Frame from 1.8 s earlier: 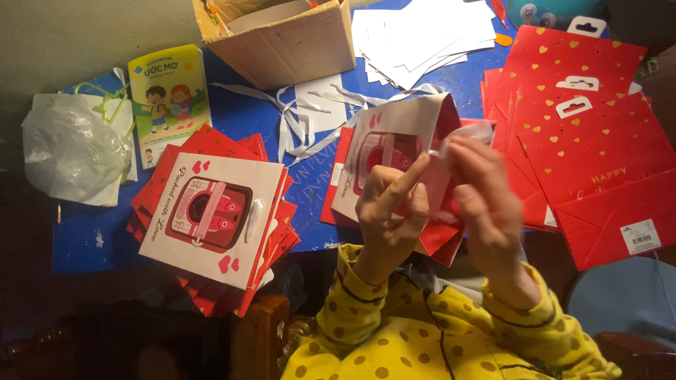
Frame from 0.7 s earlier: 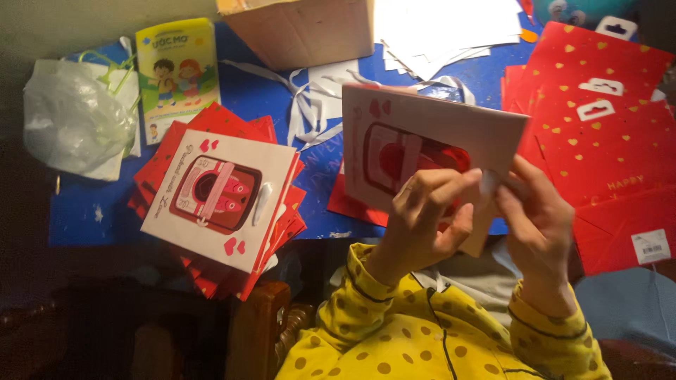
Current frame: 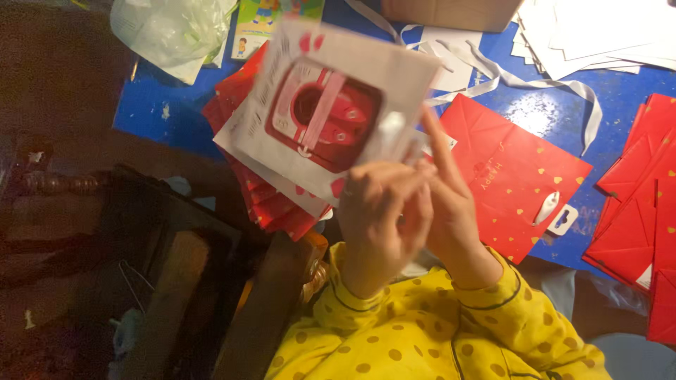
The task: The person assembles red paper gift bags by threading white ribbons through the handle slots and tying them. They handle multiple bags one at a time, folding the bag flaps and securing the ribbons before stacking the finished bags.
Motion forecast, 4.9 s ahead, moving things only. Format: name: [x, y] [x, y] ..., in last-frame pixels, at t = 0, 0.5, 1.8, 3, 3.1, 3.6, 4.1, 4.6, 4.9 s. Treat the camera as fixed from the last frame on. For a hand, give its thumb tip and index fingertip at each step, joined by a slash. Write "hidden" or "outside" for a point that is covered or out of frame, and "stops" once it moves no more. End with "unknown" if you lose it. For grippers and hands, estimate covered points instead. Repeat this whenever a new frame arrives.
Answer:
white and red "Packed with Love" gift bag: [333, 111] [313, 133] stops
red gift bag with gold hearts: outside outside outside outside outside outside [494, 170] [495, 162] [493, 162]
left hand: [424, 183]/[428, 164] [451, 187]/[443, 163] [529, 241]/[523, 183] [534, 242]/[535, 185] [535, 242]/[536, 185] [549, 220]/[516, 154] [478, 220]/[513, 222] [504, 236]/[526, 210] [533, 231]/[535, 181]
right hand: [423, 167]/[426, 115] [498, 199]/[488, 173] [598, 225]/outside [664, 208]/[668, 211] outside outside [589, 192]/[600, 161] [576, 187]/[588, 153] [572, 174]/[584, 148]

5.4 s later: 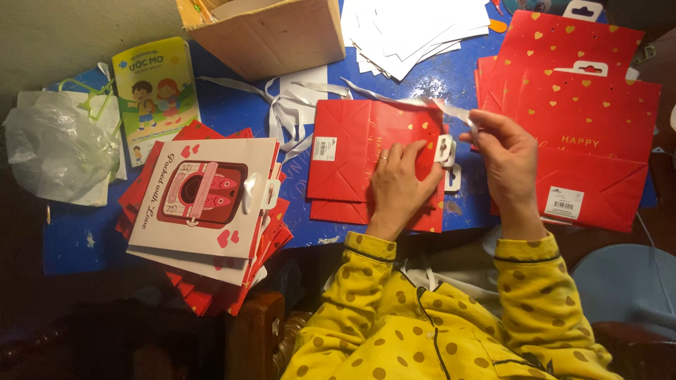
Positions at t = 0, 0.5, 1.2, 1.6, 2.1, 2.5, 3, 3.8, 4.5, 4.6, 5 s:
white ribbon: [438, 106] [505, 102] [451, 122] stops
left hand: [438, 165]/[422, 141] [424, 160]/[415, 149] [419, 161]/[407, 161] [416, 165]/[407, 162] [414, 165]/[402, 168] [414, 167]/[402, 169] [414, 165]/[406, 169] [419, 165]/[412, 170] [413, 164]/[408, 165] [411, 159]/[409, 162] [402, 152]/[400, 156]
right hand: [479, 133]/[473, 113] [568, 124]/[575, 122] [426, 158]/[423, 151] [423, 163]/[425, 160] [423, 163]/[422, 157] [422, 166]/[426, 163] [425, 170]/[426, 165] stops

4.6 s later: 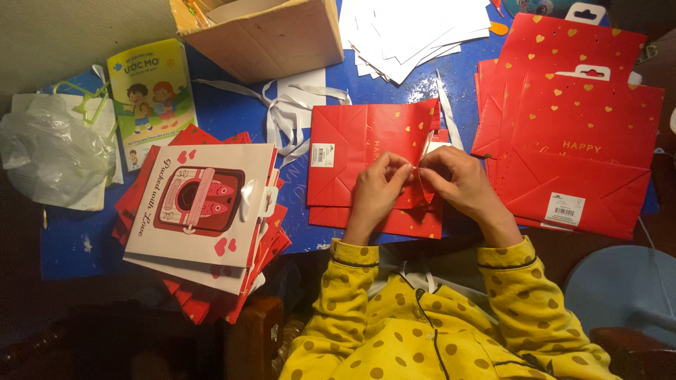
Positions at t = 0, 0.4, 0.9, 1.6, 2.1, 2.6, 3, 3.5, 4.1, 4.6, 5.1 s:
white ribbon: [452, 129] [452, 130] [452, 131] [452, 132] [433, 151] [416, 165] [408, 164] [406, 155] [404, 155] [404, 154] [395, 154]
left hand: [409, 164]/[408, 167] [401, 157]/[398, 160] [416, 171]/[414, 165] [411, 168]/[408, 169] [380, 150]/[385, 153] [407, 159]/[407, 158] [390, 150]/[392, 153] [413, 163]/[409, 161] [414, 162]/[410, 162] [414, 161]/[410, 161] [405, 157]/[404, 160]

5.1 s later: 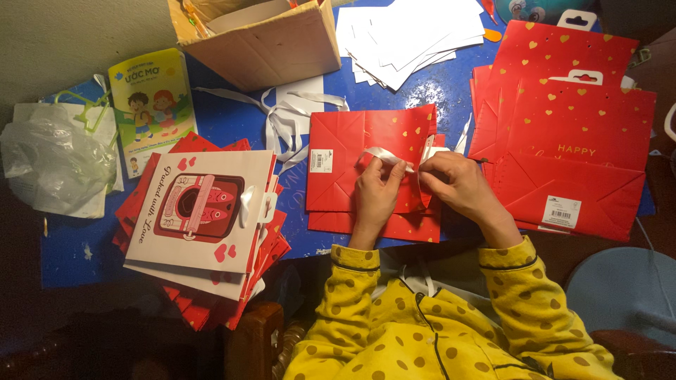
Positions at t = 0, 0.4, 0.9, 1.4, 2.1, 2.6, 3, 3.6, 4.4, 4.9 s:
white ribbon: [393, 158] [388, 156] [383, 155] [382, 155] [377, 155] [384, 146] [384, 146] [382, 143] [376, 145] [385, 144]
left hand: [404, 161]/[402, 164] [401, 158]/[403, 160] [400, 161]/[398, 160] [409, 168]/[406, 167] [401, 163]/[398, 170] [413, 169]/[405, 168] [412, 170]/[407, 168] [403, 163]/[399, 162] [412, 172]/[409, 168] [407, 167]/[403, 169]

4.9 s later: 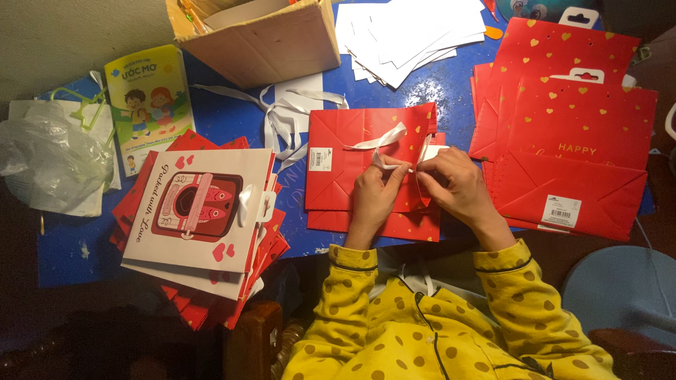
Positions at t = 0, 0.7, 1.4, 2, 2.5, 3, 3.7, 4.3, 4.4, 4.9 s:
white ribbon: [384, 142] [384, 143] [388, 145] [395, 151] [428, 140] [420, 156] [388, 207] [397, 210] stops
left hand: [406, 165]/[402, 167] [406, 165]/[403, 168] [415, 171]/[412, 168] [411, 166]/[410, 161] [419, 160]/[423, 149] [414, 142]/[419, 133] [402, 129]/[411, 141] [410, 140]/[411, 157] [411, 142]/[410, 159] [414, 138]/[410, 147]
right hand: [421, 175]/[423, 171] [420, 174]/[422, 167] [425, 172]/[431, 143] [433, 176]/[418, 169] [428, 172]/[417, 165] [428, 173]/[421, 171] [436, 170]/[444, 122] [439, 170]/[443, 127] [439, 171]/[440, 129] [444, 174]/[436, 133]

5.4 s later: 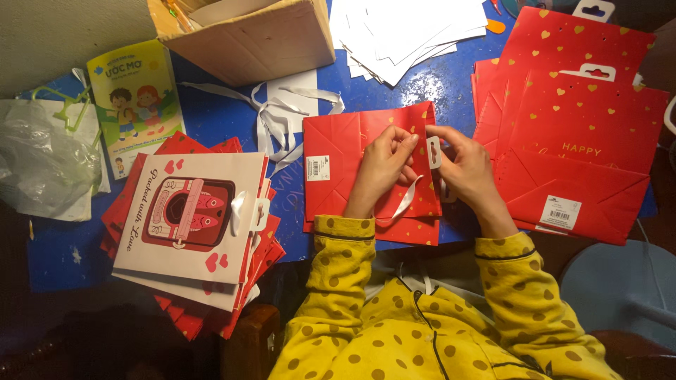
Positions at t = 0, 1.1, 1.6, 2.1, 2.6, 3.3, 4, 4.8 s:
white ribbon: [399, 207] [387, 215] [387, 214] [387, 210] [387, 206] [406, 154] stops
left hand: [414, 136]/[412, 143] [415, 138]/[413, 147] [414, 139]/[412, 147] [414, 137]/[409, 134] [431, 160]/[411, 132] [432, 169]/[416, 129] stops
right hand: [428, 151]/[427, 129] [421, 146]/[424, 136] [419, 145]/[423, 135] [427, 142]/[430, 132] [422, 147]/[422, 135] [440, 137]/[435, 133] [430, 141]/[431, 135] [433, 140]/[434, 136]

